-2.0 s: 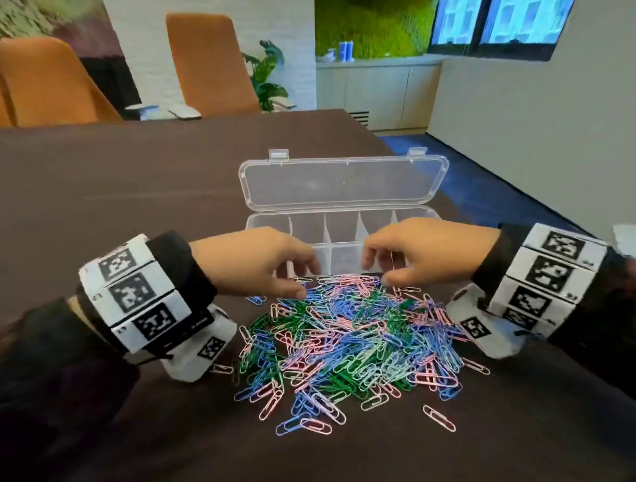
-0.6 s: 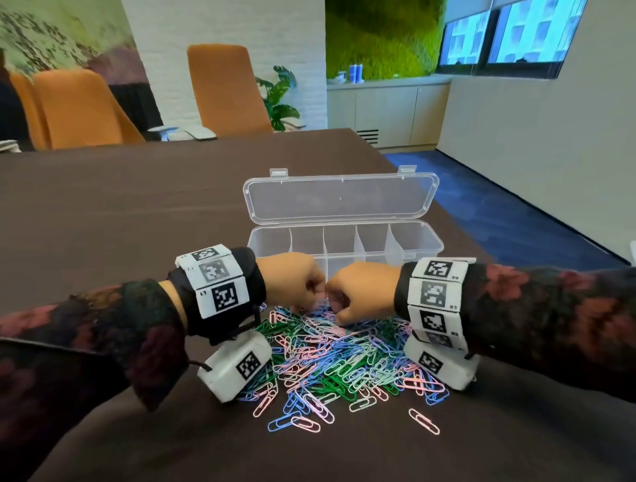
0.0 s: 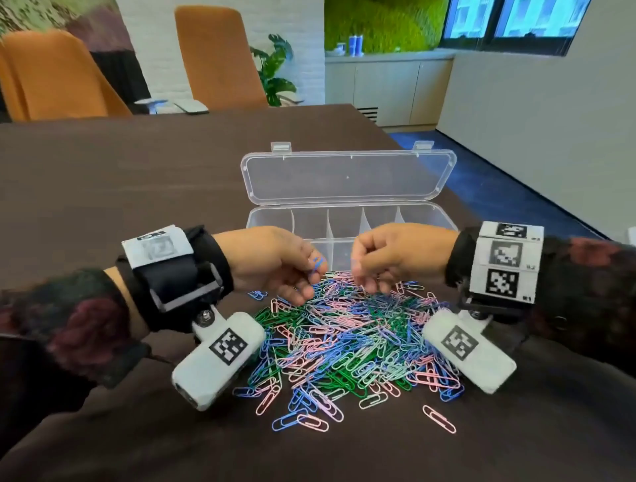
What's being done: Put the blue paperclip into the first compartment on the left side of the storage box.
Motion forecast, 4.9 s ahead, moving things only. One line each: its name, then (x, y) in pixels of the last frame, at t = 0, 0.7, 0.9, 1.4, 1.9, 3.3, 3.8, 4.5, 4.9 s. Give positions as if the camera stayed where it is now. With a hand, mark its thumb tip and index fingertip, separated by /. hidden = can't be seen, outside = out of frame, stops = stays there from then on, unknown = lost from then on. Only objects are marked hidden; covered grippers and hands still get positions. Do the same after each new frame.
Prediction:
blue paperclip: (317, 265) (352, 288) hidden hidden hidden hidden hidden hidden hidden
pair of blue paperclips: (257, 295) (257, 295) (257, 295) (257, 295) (257, 295) (257, 295) (258, 292) (265, 269) (266, 279)
left hand: (315, 274)/(321, 276) (361, 310)/(355, 300) (363, 312)/(356, 301) (358, 289)/(350, 292) (357, 281)/(336, 286) (254, 195)/(264, 204) (251, 297)/(273, 279) (262, 281)/(273, 273) (289, 268)/(293, 271)
right hand: (354, 274)/(357, 273) (409, 281)/(402, 274) (404, 329)/(399, 313) (400, 294)/(414, 291) (402, 269)/(413, 268) (278, 173)/(272, 181) (322, 267)/(316, 265) (305, 290)/(305, 281) (330, 278)/(338, 277)

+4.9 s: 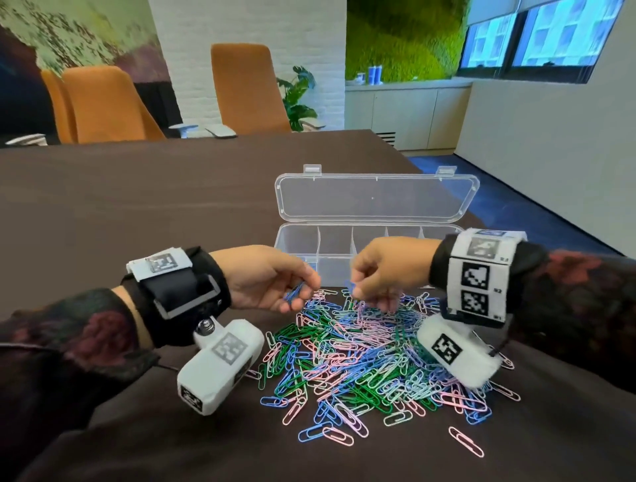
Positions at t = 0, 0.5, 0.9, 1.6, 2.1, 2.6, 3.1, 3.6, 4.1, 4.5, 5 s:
pair of blue paperclips: (294, 292) (302, 242) hidden hidden hidden hidden hidden hidden hidden hidden hidden
blue paperclip: (352, 289) (347, 243) hidden hidden hidden hidden hidden hidden hidden hidden hidden
small bunch of blue paperclips: hidden hidden hidden hidden hidden hidden hidden (463, 316) (517, 295) (532, 306) hidden
left hand: (316, 283)/(319, 286) (298, 252)/(318, 239) (264, 222)/(281, 212) (297, 257)/(298, 257) (361, 352)/(366, 343) (364, 347)/(382, 347) (386, 333)/(394, 318) (423, 329)/(429, 332) (464, 359)/(485, 357) (457, 346)/(450, 337) (407, 334)/(407, 325)
right hand: (354, 295)/(362, 294) (350, 255)/(354, 256) (307, 220)/(304, 215) (392, 296)/(386, 289) (411, 317)/(407, 315) (453, 349)/(456, 353) (426, 358)/(428, 351) (459, 330)/(466, 329) (506, 284)/(508, 284) (498, 299)/(502, 305) (457, 335)/(454, 343)

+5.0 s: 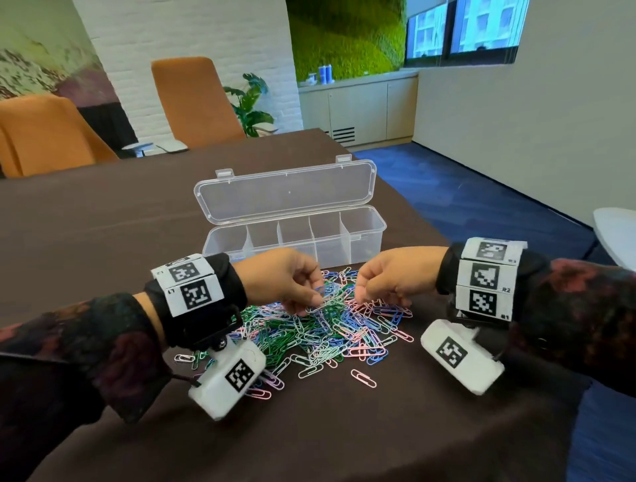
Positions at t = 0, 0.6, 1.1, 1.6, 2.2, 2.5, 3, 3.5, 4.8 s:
small bunch of blue paperclips: hidden hidden (388, 268) (394, 260) (401, 252) (407, 270) hidden hidden hidden
small bunch of blue paperclips: (320, 289) hidden hidden hidden hidden (347, 291) (335, 283) hidden (302, 296)
left hand: (321, 303)/(317, 294) (298, 290)/(294, 283) (315, 280)/(325, 265) (368, 300)/(365, 296) (357, 303)/(353, 302) (351, 297)/(344, 293) (340, 284)/(344, 276) (359, 292)/(363, 304) (318, 268)/(318, 276)
right hand: (365, 297)/(360, 303) (361, 313)/(367, 309) (378, 266)/(372, 266) (382, 314)/(385, 297) (392, 256)/(395, 254) (397, 267)/(382, 262) (389, 311)/(391, 303) (387, 275)/(386, 273) (374, 291)/(379, 284)

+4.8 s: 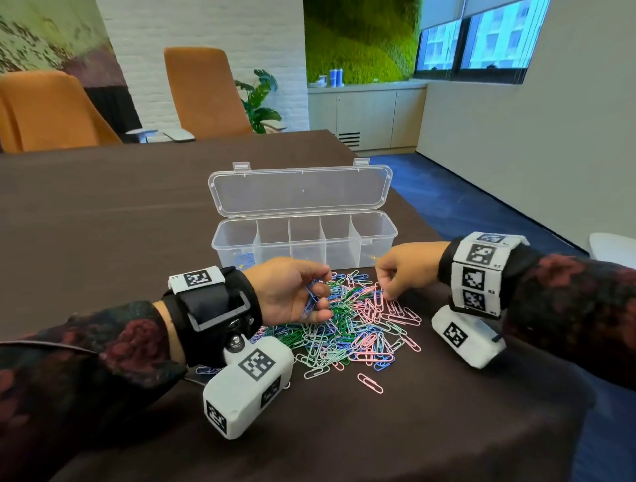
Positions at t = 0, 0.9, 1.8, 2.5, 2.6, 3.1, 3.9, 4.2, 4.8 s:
small bunch of blue paperclips: hidden (373, 250) (320, 257) (321, 257) (323, 254) (327, 265) (328, 245) (324, 242) hidden
small bunch of blue paperclips: (311, 296) (308, 283) hidden (295, 272) (291, 270) (295, 260) (302, 243) (304, 237) (301, 232)
pink paperclip: hidden (346, 270) (316, 264) (309, 267) (310, 264) (318, 271) (331, 251) (330, 258) (337, 245)
left hand: (328, 269)/(329, 278) (334, 265)/(340, 278) (313, 252)/(315, 274) (311, 273)/(312, 294) (309, 273)/(310, 293) (318, 268)/(314, 290) (308, 243)/(315, 260) (313, 235)/(319, 259) (313, 230)/(323, 258)
right hand: (381, 297)/(388, 290) (355, 265)/(351, 262) (321, 253)/(317, 255) (323, 251)/(314, 253) (327, 247)/(318, 250) (330, 261)/(325, 263) (334, 251)/(331, 250) (328, 246)/(325, 248) (332, 235)/(329, 239)

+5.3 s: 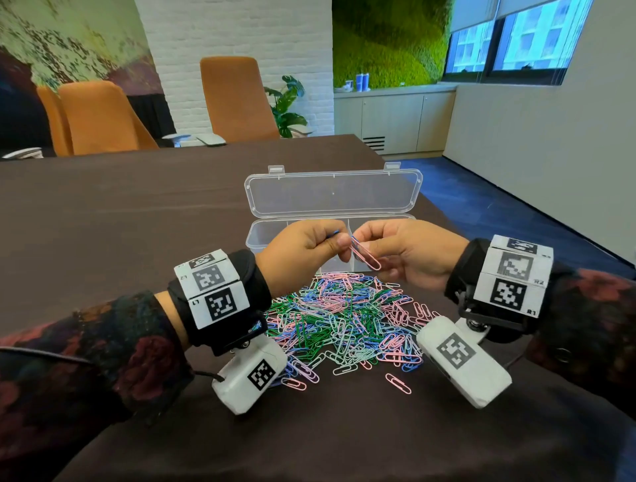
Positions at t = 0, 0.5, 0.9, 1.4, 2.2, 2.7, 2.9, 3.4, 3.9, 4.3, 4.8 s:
small bunch of blue paperclips: hidden hidden (356, 233) (351, 228) (357, 221) (354, 225) (354, 230) (354, 224) (351, 217) (353, 207) (354, 203)
pink paperclip: (366, 255) (351, 234) (358, 248) (357, 240) (350, 242) (341, 244) (341, 247) (344, 244) (350, 243) (362, 234) (354, 228)
left hand: (345, 236)/(344, 258) (367, 246)/(349, 255) (361, 234)/(359, 259) (361, 236)/(353, 252) (327, 227)/(338, 242) (352, 234)/(337, 246) (354, 237)/(334, 248) (347, 233)/(341, 246) (342, 212)/(358, 217) (350, 225)/(359, 230) (354, 219)/(359, 229)
right hand: (354, 252)/(354, 249) (354, 235)/(355, 234) (353, 241)/(358, 238) (358, 229)/(354, 222) (364, 220)/(360, 217) (367, 221)/(356, 217) (365, 223)/(352, 220) (368, 221)/(360, 215) (358, 216)/(358, 212) (359, 207)/(362, 200) (357, 204)/(345, 196)

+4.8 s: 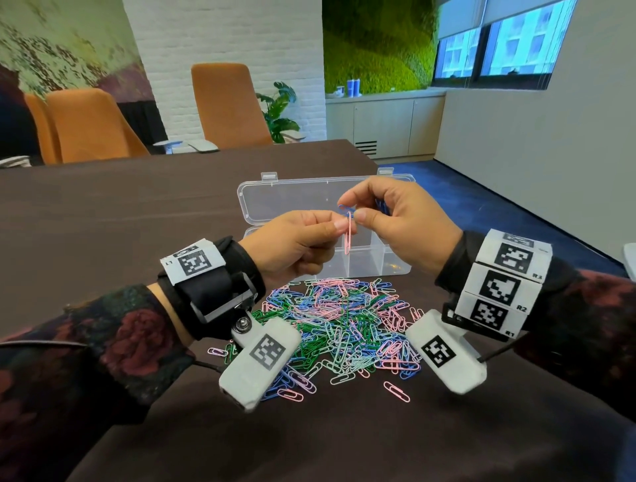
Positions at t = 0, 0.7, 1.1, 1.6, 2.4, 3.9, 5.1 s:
small bunch of blue paperclips: (349, 210) (360, 217) (364, 222) (372, 218) (352, 248) (338, 237) hidden
pink paperclip: (349, 235) (351, 225) (356, 233) (360, 238) (347, 214) (276, 233) hidden
left hand: (348, 225)/(354, 235) (346, 219)/(343, 223) (350, 221)/(344, 228) (353, 267)/(342, 263) (332, 232)/(325, 236) (268, 228)/(258, 236) (242, 177)/(259, 206)
right hand: (351, 210)/(339, 203) (365, 213)/(361, 211) (366, 221)/(362, 221) (375, 214)/(373, 214) (359, 242)/(353, 244) (318, 217)/(308, 233) (281, 177)/(261, 197)

